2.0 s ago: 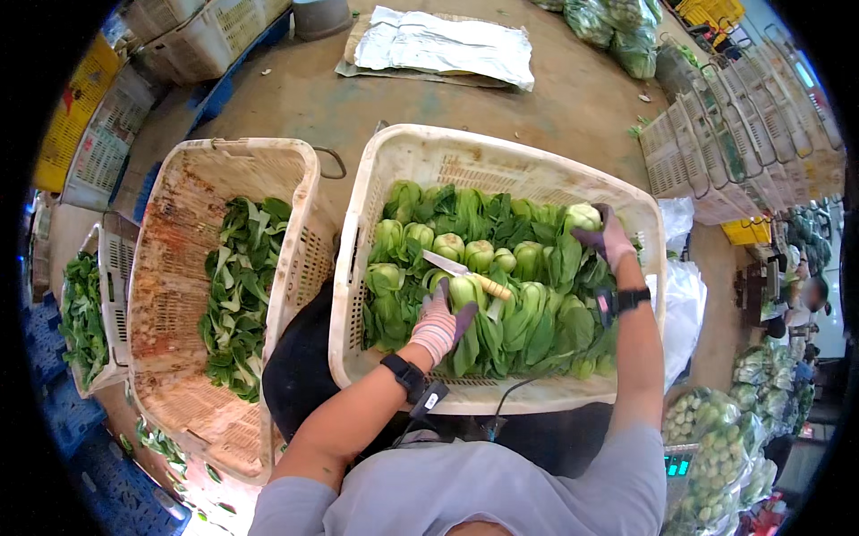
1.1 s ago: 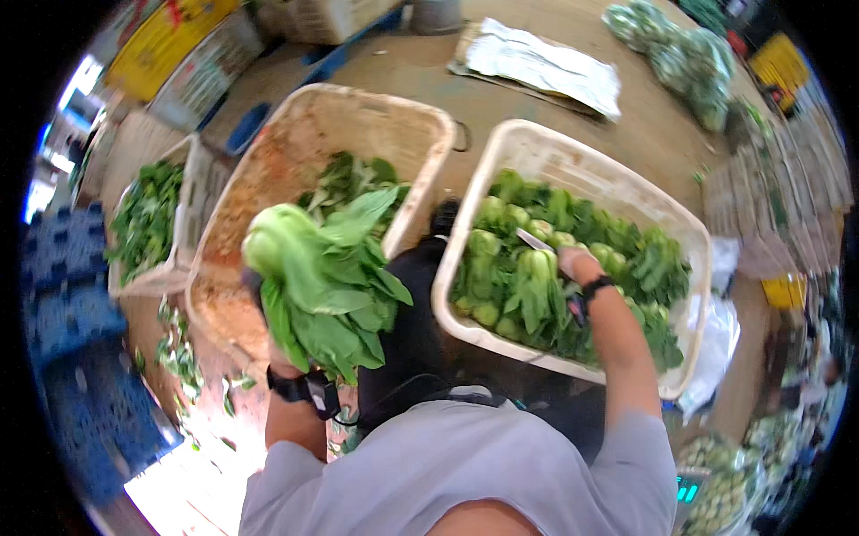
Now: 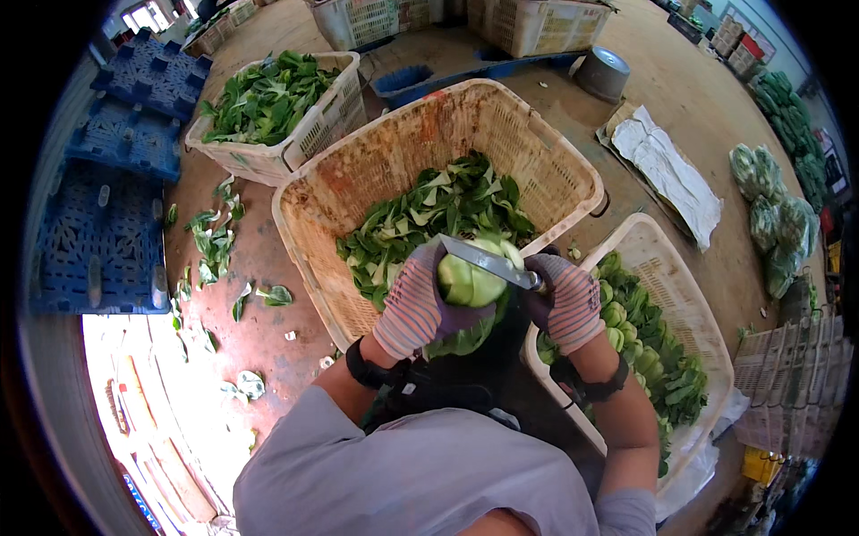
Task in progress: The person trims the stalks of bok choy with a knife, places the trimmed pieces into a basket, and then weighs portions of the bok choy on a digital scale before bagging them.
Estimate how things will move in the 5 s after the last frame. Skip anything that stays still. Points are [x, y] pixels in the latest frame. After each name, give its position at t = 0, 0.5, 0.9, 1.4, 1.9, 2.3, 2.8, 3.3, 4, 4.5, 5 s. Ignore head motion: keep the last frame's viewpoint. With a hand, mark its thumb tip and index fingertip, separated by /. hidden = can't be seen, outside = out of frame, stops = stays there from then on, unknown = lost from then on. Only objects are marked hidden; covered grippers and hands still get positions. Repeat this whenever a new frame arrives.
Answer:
knife with wooden handle: [499, 265] [472, 277] [522, 211] [456, 190] [473, 183] [485, 178] [445, 217] [487, 156] [475, 194] [506, 150] [444, 265]
bok choy head: [471, 281] [462, 273] [443, 278] [443, 284] [443, 298] [472, 267] [469, 285] [452, 253] [458, 256] [444, 289] [439, 256]
left hand: [489, 310]/[465, 246] [476, 305]/[456, 242] [461, 301]/[432, 237] [413, 256]/[456, 232] [406, 262]/[457, 254] [431, 242]/[447, 222] [455, 256]/[459, 240] [407, 222]/[434, 211] [465, 269]/[436, 212] [438, 297]/[452, 243] [444, 273]/[443, 229]
right hand: [526, 288]/[524, 266] [503, 284]/[511, 263] [545, 242]/[554, 238] [467, 235]/[454, 220] [497, 173]/[499, 155] [493, 223]/[481, 213] [467, 248]/[465, 228] [493, 205]/[491, 198] [469, 248]/[482, 220] [502, 169]/[503, 153] [493, 267]/[480, 239]

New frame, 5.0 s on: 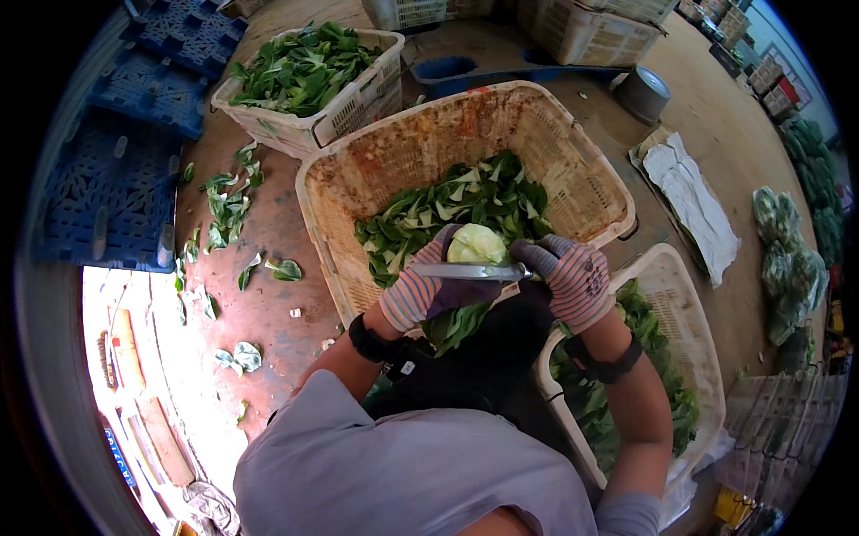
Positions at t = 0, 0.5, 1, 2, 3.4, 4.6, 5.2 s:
knife with wooden handle: [481, 272] [513, 250] [544, 299] [633, 331] stops
bok choy head: [474, 260] [470, 264] [431, 255] [552, 307] outside outside hidden
bok choy head: hidden hidden hidden [594, 370] outside hidden hidden
left hand: [479, 280]/[481, 232] [493, 310]/[483, 244] [389, 225]/[428, 213] [538, 255]/[561, 254] outside outside outside
right hand: [527, 281]/[520, 250] [554, 249]/[549, 234] [564, 311]/[565, 303] [606, 357]/[621, 361] outside outside outside

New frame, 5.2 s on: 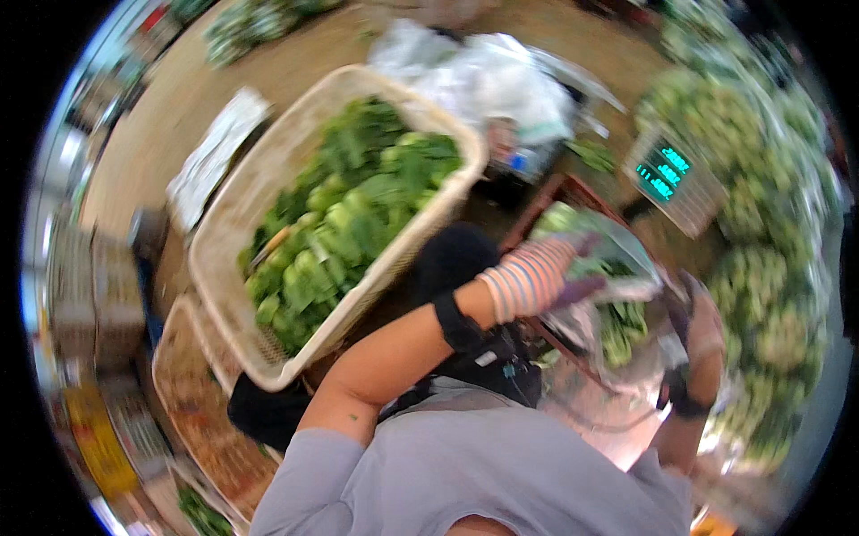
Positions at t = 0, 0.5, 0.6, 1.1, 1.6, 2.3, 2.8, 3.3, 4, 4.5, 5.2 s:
bok choy head: hidden [365, 127] [365, 127] [382, 132] [371, 128] [346, 173] [307, 222] [328, 230] [310, 231] [282, 259] [386, 326]
bok choy head: hidden hidden hidden [214, 171] [214, 171] [214, 171] [214, 171] [280, 138] [349, 113] [325, 164] [407, 231]
clear plastic bag: [604, 288] [523, 274] stops
left hand: [594, 284]/[592, 234] [290, 236]/[305, 223] [276, 232]/[291, 221] [281, 231]/[297, 224] [284, 230]/[298, 224] [263, 234]/[268, 226] [287, 224]/[304, 203] [312, 228]/[308, 217] [285, 231]/[282, 219] [226, 282]/[271, 213] [357, 407]/[320, 243]
right hand: [675, 302]/[682, 273] [332, 144]/[342, 129] [327, 129]/[350, 121] [350, 129]/[361, 114] [342, 123]/[355, 101] [311, 118]/[311, 127] [286, 234]/[257, 204] [219, 144]/[220, 137] [342, 112]/[342, 80] [312, 158]/[309, 129] [370, 373]/[414, 245]

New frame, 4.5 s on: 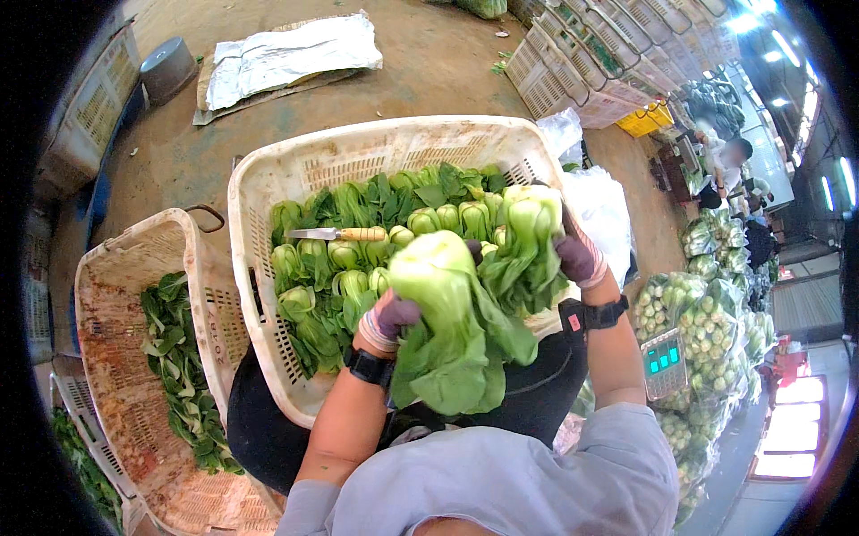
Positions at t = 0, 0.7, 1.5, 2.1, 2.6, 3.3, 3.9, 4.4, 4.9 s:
bok choy head: [446, 306] [573, 431] [630, 458] [588, 442] [568, 442] [581, 443] [571, 437] hidden hidden
bok choy head: [528, 239] [600, 367] [665, 447] [612, 431] [604, 426] [594, 420] [583, 409] hidden hidden
clear plastic bag: [582, 398] [582, 398] [579, 437] [593, 420] [588, 411] stops
left hand: [412, 316]/[465, 248] [577, 491]/[598, 369] [629, 485]/[660, 453] [598, 452]/[610, 441] [591, 439]/[591, 431] [594, 438]/[590, 431] [580, 431]/[576, 427] [602, 446]/[605, 440] [596, 423]/[607, 417]
right hand: [552, 243]/[536, 194] [550, 463]/[610, 384] [596, 459]/[610, 453] [617, 490]/[626, 475] [614, 487]/[610, 484] [598, 430]/[601, 424] [592, 434]/[593, 430] [622, 442]/[625, 439] [603, 457]/[630, 447]

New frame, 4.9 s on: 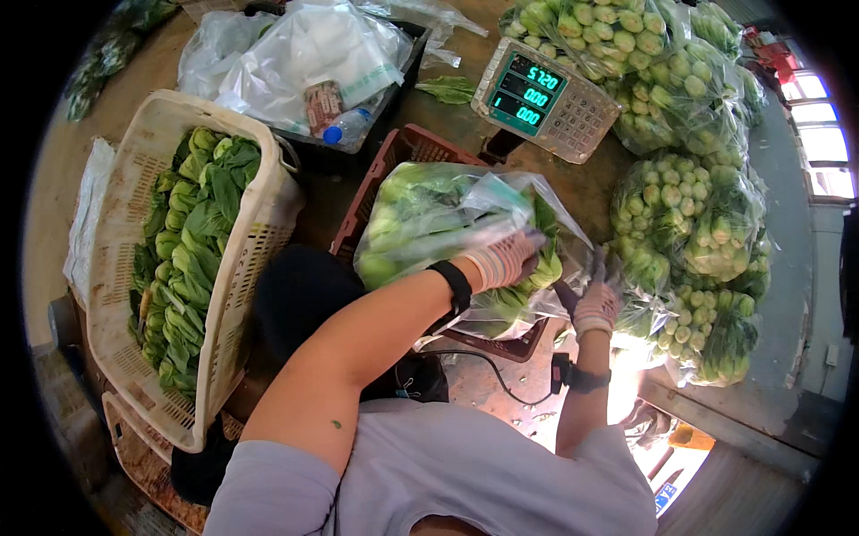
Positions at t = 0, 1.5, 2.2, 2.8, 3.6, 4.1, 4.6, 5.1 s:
clear plastic bag: [470, 241] [482, 256] [475, 253] [482, 240] [474, 257] [330, 283] stops
left hand: [512, 247]/[525, 227] [463, 218]/[496, 177] [465, 225]/[480, 167] [444, 224]/[476, 181] [451, 285]/[475, 247] [228, 415]/[216, 373] [137, 364]/[141, 351] [141, 357]/[142, 347]
right hand: [565, 285]/[602, 248] [521, 275]/[525, 266] [521, 274]/[533, 242] [489, 254]/[494, 222] [509, 249]/[535, 228] [354, 169]/[352, 140] [193, 244]/[206, 224] [181, 289]/[182, 255]

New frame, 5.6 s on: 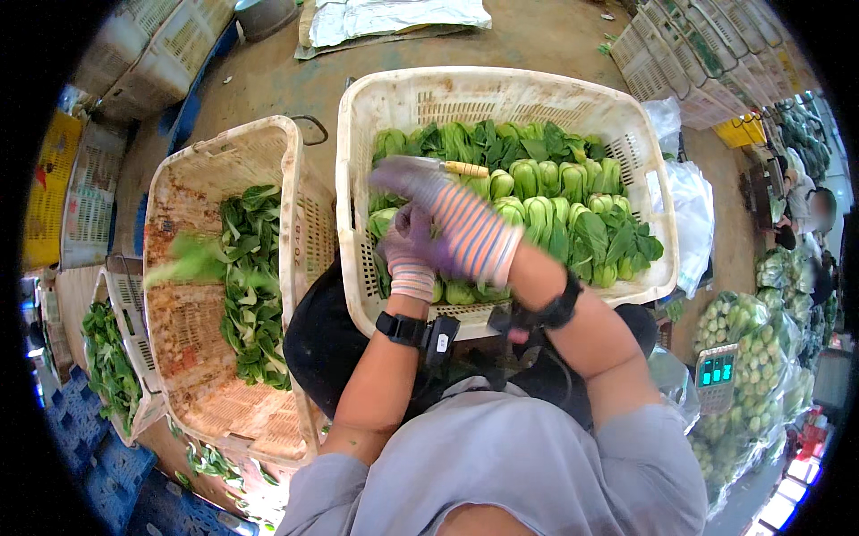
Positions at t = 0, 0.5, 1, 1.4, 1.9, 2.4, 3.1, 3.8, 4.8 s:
bok choy head: [510, 217] [510, 217] [521, 250] [579, 228] [461, 222] [447, 225] [442, 211] [481, 240] [386, 291]
bok choy head: hidden hidden hidden hidden hidden hidden [573, 195] [585, 231] hidden
left hand: [425, 213]/[424, 205] [441, 200]/[441, 198] [442, 191]/[446, 194] [517, 247]/[520, 262] [492, 262]/[501, 233] [402, 223]/[472, 201] [478, 231]/[444, 197] [494, 277]/[484, 217] [374, 305]/[379, 247]
right hand: [428, 189]/[426, 161] [522, 220]/[529, 199] [516, 259]/[529, 217] [574, 257]/[625, 218] [525, 276]/[539, 254] [451, 315]/[441, 264] [539, 160]/[553, 136] [602, 257]/[603, 183] [477, 209]/[487, 193]

